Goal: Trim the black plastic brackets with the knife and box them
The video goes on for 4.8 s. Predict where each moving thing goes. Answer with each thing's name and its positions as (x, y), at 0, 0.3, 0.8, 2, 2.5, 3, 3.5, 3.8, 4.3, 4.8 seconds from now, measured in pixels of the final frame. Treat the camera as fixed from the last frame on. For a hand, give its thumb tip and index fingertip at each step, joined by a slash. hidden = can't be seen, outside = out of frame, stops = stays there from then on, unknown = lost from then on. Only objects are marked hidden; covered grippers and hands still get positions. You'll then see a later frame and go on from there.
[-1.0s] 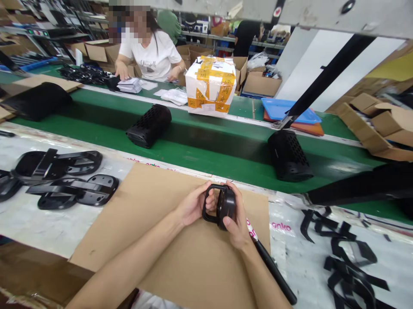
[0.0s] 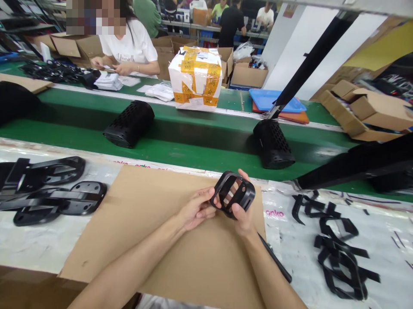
black plastic bracket: (234, 194) (216, 197) (211, 189) (212, 196) (209, 195) (198, 200) (214, 198) (221, 197) (214, 195) (213, 195)
hammer with white-taped head and black handle: (263, 243) (263, 243) (250, 226) (243, 237) (239, 242) (233, 224) (236, 223) (240, 226) (234, 244) (242, 241)
left hand: (214, 189)/(215, 203) (205, 177)/(209, 188) (206, 183)/(199, 195) (209, 186)/(202, 198) (206, 184)/(198, 194) (190, 176)/(183, 193) (203, 178)/(207, 177) (218, 199)/(210, 208) (208, 182)/(203, 197) (209, 184)/(209, 198)

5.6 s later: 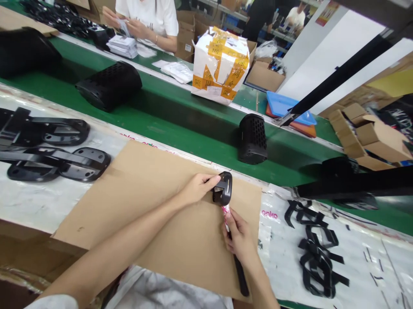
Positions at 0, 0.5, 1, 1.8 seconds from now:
black plastic bracket: (223, 188) (224, 188) (226, 189) (198, 176)
hammer with white-taped head and black handle: (232, 238) (234, 236) (237, 237) (260, 226)
left hand: (222, 176)/(215, 191) (222, 177)/(216, 192) (224, 179)/(217, 193) (187, 149)/(180, 169)
right hand: (230, 211)/(223, 210) (233, 211)/(226, 212) (232, 211)/(225, 214) (229, 195)/(226, 184)

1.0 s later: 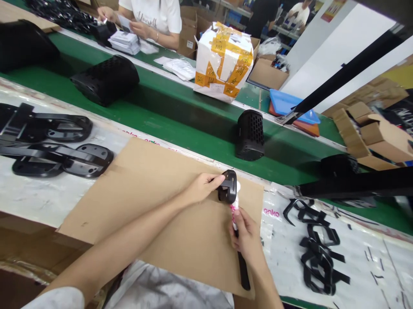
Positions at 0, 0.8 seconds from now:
black plastic bracket: (227, 186) (200, 173)
hammer with white-taped head and black handle: (238, 233) (261, 223)
left hand: (225, 177)/(218, 191) (188, 146)/(181, 167)
right hand: (233, 208)/(226, 212) (231, 193)/(227, 182)

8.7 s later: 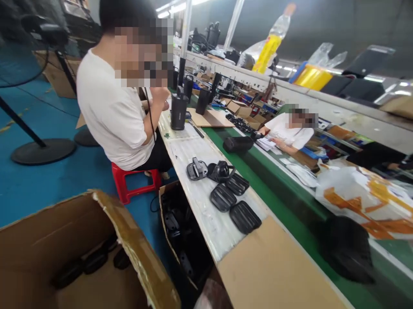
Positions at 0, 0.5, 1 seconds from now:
large open cardboard box: (81, 262) (106, 263) (102, 268)

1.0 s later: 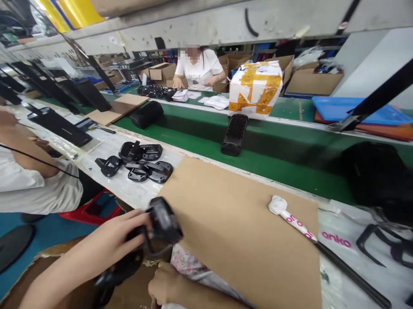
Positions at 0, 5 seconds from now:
bunch of black plastic brackets: (145, 242) (247, 190)
large open cardboard box: (90, 279) outside
left hand: (148, 232)/(146, 233) (170, 283)/(172, 282)
right hand: (157, 303)/(160, 299) (123, 254)/(106, 251)

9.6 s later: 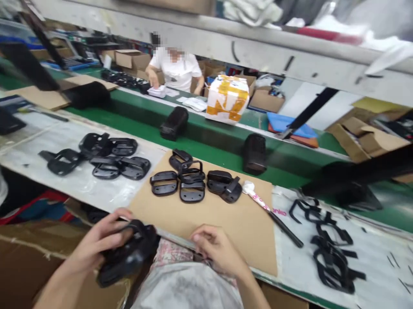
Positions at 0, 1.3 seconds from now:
black plastic bracket: (129, 252) (264, 199)
right hand: (194, 233)/(191, 240) (267, 218)/(257, 208)

